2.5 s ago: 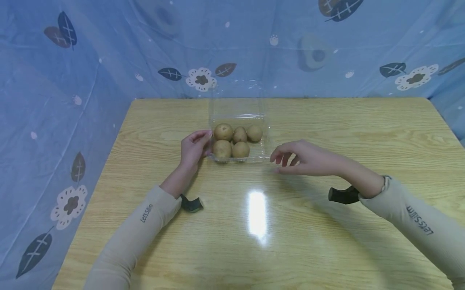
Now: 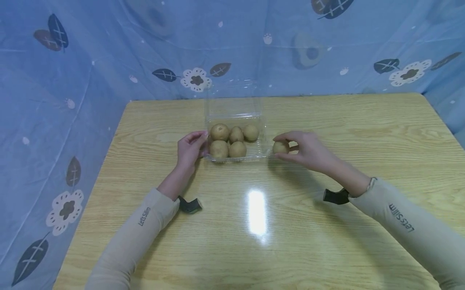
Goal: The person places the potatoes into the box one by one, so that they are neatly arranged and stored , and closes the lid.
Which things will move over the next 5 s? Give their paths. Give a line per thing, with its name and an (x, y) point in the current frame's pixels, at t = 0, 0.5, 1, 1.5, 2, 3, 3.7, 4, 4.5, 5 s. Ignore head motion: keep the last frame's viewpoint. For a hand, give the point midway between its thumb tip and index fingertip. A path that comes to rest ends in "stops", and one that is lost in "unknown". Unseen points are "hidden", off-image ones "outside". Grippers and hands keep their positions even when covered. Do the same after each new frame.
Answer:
small round potato: (280, 149) (256, 144) (252, 146) stops
clear plastic box's hinged lid: (234, 97) (234, 97) (234, 97) (234, 97) (234, 97) (234, 96) (236, 135) stops
left hand: (208, 133) (208, 132) (208, 132) (208, 132) (208, 132) (203, 100) (205, 143) (206, 146) (207, 155) (208, 156)
right hand: (277, 149) (252, 144) (249, 146) (250, 146) (249, 138) (268, 100) (270, 139) (272, 144) (271, 149) (270, 153)

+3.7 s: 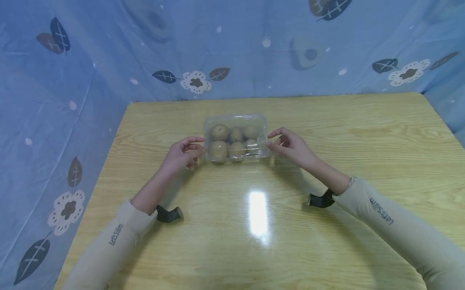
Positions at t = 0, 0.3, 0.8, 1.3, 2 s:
left hand: (205, 143) (206, 147) (207, 156) stops
right hand: (269, 140) (271, 144) (271, 149) (269, 153) (270, 155)

